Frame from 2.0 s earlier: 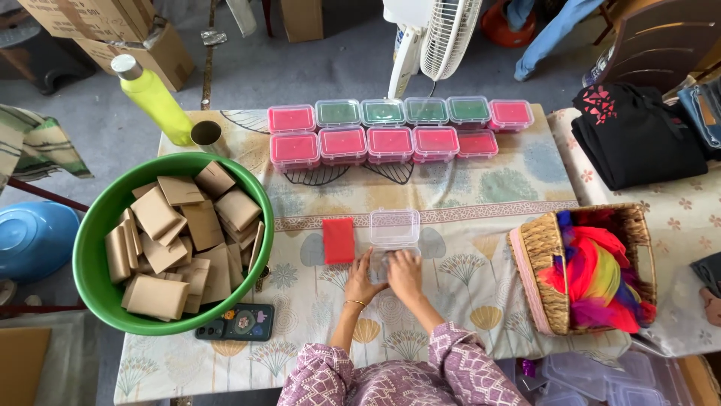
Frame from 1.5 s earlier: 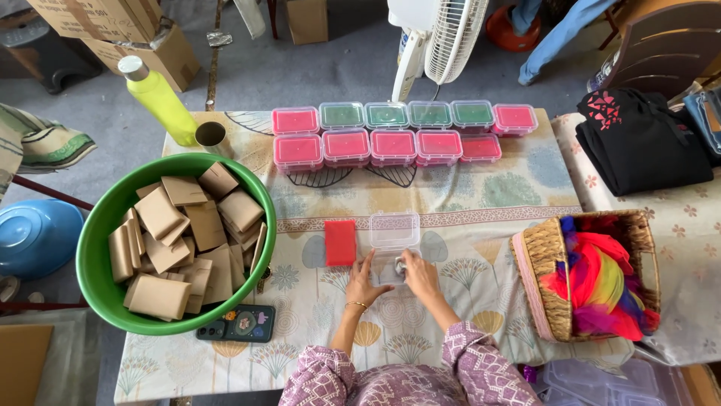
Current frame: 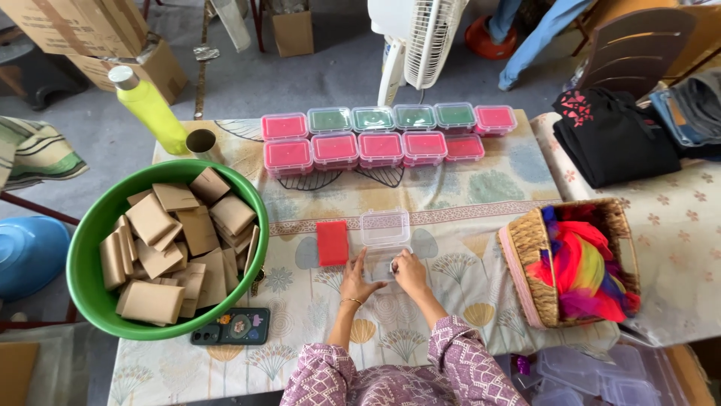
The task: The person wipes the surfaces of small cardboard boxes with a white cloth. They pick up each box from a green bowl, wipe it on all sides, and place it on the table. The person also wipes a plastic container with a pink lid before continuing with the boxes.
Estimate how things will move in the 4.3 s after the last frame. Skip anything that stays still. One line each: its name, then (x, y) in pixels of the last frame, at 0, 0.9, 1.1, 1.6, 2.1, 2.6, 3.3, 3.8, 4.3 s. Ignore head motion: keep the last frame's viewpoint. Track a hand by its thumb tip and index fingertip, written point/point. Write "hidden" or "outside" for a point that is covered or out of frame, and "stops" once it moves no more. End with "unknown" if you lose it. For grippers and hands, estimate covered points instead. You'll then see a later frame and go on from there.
white cloth: (394, 266) (398, 255) (396, 254) (377, 267) (386, 271) (400, 272) (395, 265) (384, 271) (400, 263)
right hand: (396, 271)/(394, 269) (402, 258)/(399, 253) (400, 259)/(399, 250) (380, 268)/(378, 267) (391, 276)/(387, 271) (404, 275)/(399, 266) (400, 272)/(392, 265) (390, 277)/(386, 267) (402, 268)/(399, 257)

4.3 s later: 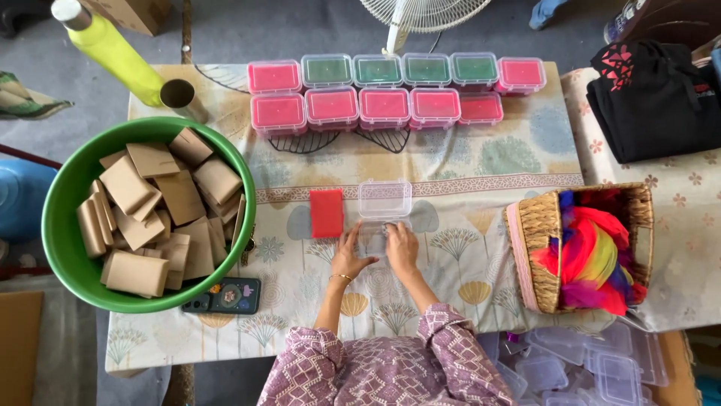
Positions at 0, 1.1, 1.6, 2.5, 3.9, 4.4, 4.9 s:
white cloth: (390, 231) (370, 233) (372, 243) (366, 241) (379, 237) (367, 240) (390, 239)
right hand: (392, 237)/(389, 225) (369, 244)/(368, 236) (368, 247)/(371, 244) (379, 246)/(368, 243) (367, 258)/(373, 252) (357, 261)/(366, 235) (391, 244)/(390, 236)

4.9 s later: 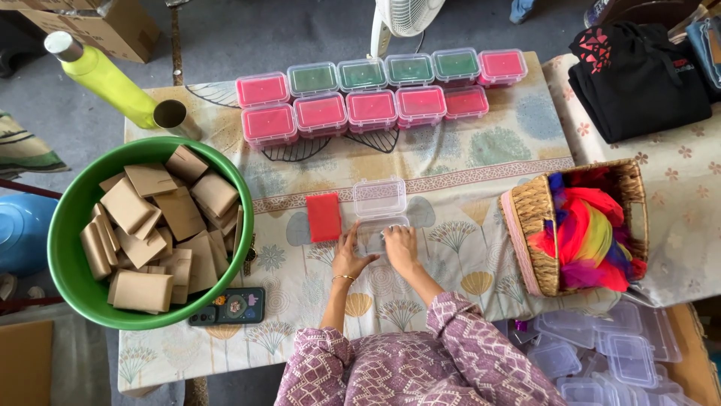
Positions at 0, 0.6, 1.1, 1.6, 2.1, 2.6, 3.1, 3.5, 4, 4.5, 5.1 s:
white cloth: (389, 232) (388, 229) (368, 239) (366, 235) (387, 230) (361, 241) (358, 240) (384, 238) (360, 237) (392, 230) (379, 232)
right hand: (390, 237)/(388, 230) (396, 232)/(393, 220) (376, 248)/(367, 251) (371, 245)/(365, 243) (391, 234)/(390, 227) (363, 240)/(365, 240) (366, 240)/(361, 229) (392, 239)/(388, 242) (371, 241)/(361, 228) (390, 233)/(390, 226) (378, 236)/(374, 222)

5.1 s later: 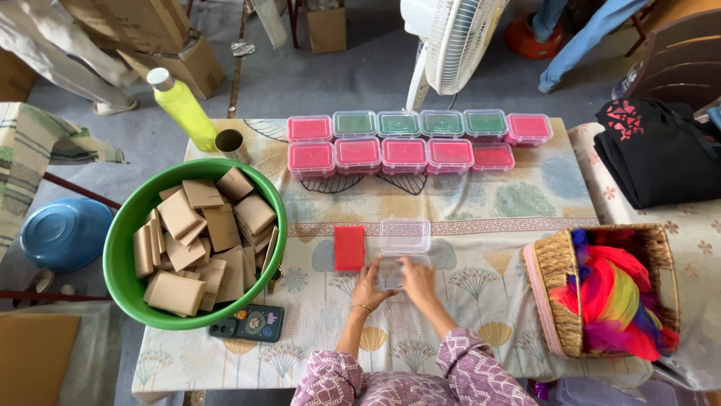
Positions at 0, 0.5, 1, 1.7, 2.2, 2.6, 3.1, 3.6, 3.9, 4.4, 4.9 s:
white cloth: (403, 271) (384, 270) (410, 274) (401, 266) (393, 273) (412, 271) (382, 270) (388, 280) (402, 263) (387, 271) (397, 278)
right hand: (402, 274)/(400, 260) (392, 272)/(385, 261) (419, 278)/(414, 280) (408, 276)/(402, 263) (399, 278)/(399, 267) (409, 274)/(411, 259) (390, 273)/(384, 268) (397, 280)/(389, 274) (408, 266)/(401, 261) (395, 274)/(388, 269) (404, 283)/(398, 279)

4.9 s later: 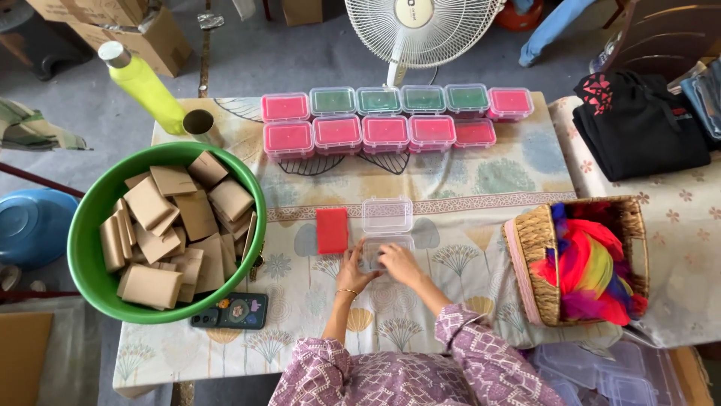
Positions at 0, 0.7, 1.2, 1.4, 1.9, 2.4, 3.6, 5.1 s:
white cloth: (381, 258) (391, 251) (373, 260) (396, 252) (377, 262) (372, 252) (401, 246) (396, 245)
right hand: (388, 263)/(381, 259) (388, 260)/(390, 247) (379, 261)/(372, 253) (399, 255)/(391, 246) (384, 263)/(377, 259) (379, 262)/(369, 253) (398, 260)/(395, 246) (388, 259)/(391, 248)

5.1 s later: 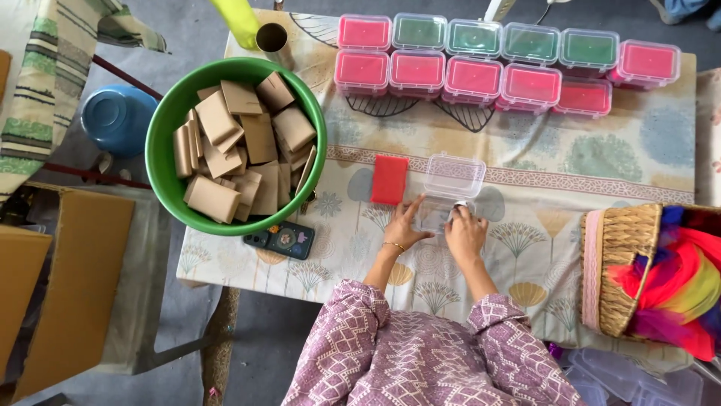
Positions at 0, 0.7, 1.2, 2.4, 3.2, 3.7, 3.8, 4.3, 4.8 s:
white cloth: (457, 210) (456, 214) (425, 216) (423, 216) (364, 235) (279, 191) (290, 189) (275, 193) (275, 193)
left hand: (432, 239)/(422, 194) (431, 238)/(420, 193) (429, 238)/(418, 195) (423, 228)/(418, 193) (367, 237)/(360, 224) (274, 191)/(263, 183) (280, 196)/(275, 191) (387, 203)/(378, 186) (401, 191)/(384, 180)
right hand: (445, 223)/(451, 212) (455, 216)/(452, 207) (433, 223)/(425, 218) (423, 220)/(423, 214) (395, 230)/(388, 223) (406, 241)/(403, 234) (418, 246)/(416, 239) (419, 252)/(417, 245) (463, 257)/(460, 249)

